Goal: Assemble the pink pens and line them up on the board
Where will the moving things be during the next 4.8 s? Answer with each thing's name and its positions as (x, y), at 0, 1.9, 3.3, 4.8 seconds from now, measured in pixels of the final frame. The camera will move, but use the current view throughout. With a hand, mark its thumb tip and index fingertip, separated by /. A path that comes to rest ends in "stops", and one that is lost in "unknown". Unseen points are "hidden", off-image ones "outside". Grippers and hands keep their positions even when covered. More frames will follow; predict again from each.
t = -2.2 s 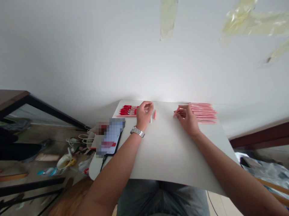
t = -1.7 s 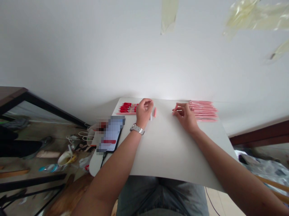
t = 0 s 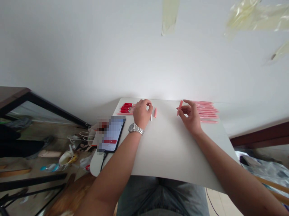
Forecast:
pink pen rear barrel: (180, 107) (176, 108) (171, 112) (170, 113)
white pen refill: (151, 116) hidden (160, 104) (165, 107)
right hand: (178, 111)/(184, 101) (176, 112)/(180, 105) (173, 115)/(171, 112) (173, 115)/(170, 113)

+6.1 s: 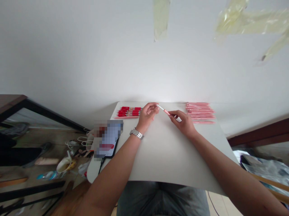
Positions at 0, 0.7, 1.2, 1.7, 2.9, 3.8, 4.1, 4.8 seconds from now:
left hand: (159, 108)/(158, 105) (149, 111)/(151, 111) (152, 112)/(151, 114) (152, 114)/(152, 114) (152, 110)/(153, 111) (153, 105)/(153, 104) stops

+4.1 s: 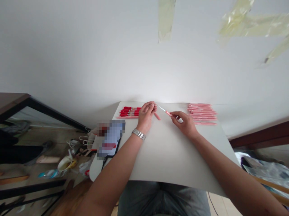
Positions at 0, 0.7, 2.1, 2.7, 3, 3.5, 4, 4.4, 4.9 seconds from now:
pink pen front barrel: (157, 116) (157, 116) (157, 116) (157, 116) (157, 116) (158, 114) (158, 114) (157, 112) (156, 109)
left hand: (154, 104)/(154, 103) (156, 105)/(155, 104) (161, 109)/(161, 106) (156, 108)/(157, 109) (156, 112)/(157, 112) (160, 114)/(159, 115) (158, 116)/(160, 114) (157, 113)/(159, 108) (157, 108)/(158, 105)

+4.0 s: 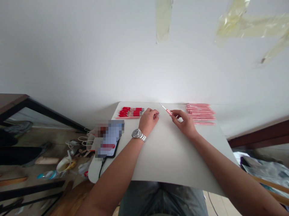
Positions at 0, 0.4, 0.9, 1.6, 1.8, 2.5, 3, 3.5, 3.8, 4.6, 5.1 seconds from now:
pink pen front barrel: (156, 114) (155, 112) (155, 109) (153, 106) (152, 105) (152, 104) (153, 105) (157, 107) (160, 108) stops
left hand: (157, 116)/(159, 114) (156, 113)/(158, 109) (156, 109)/(157, 106) (151, 103)/(150, 103) (150, 103)/(149, 103) (150, 103)/(149, 102) (151, 103)/(150, 102) (156, 106)/(155, 104) (158, 107)/(158, 106) (161, 109)/(161, 109) (161, 109)/(162, 108)

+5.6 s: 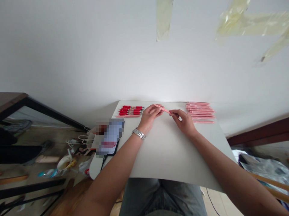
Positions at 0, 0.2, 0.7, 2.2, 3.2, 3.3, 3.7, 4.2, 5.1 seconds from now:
left hand: (161, 108)/(161, 108) (161, 108)/(162, 107) (159, 106)/(158, 104) stops
right hand: (172, 115)/(170, 113) (173, 115)/(170, 112) (172, 116)/(172, 109) (174, 113)/(172, 114) (173, 114)/(173, 112) (173, 114)/(173, 112) (174, 113)/(173, 112) (173, 114)/(174, 109) (175, 112)/(174, 114)

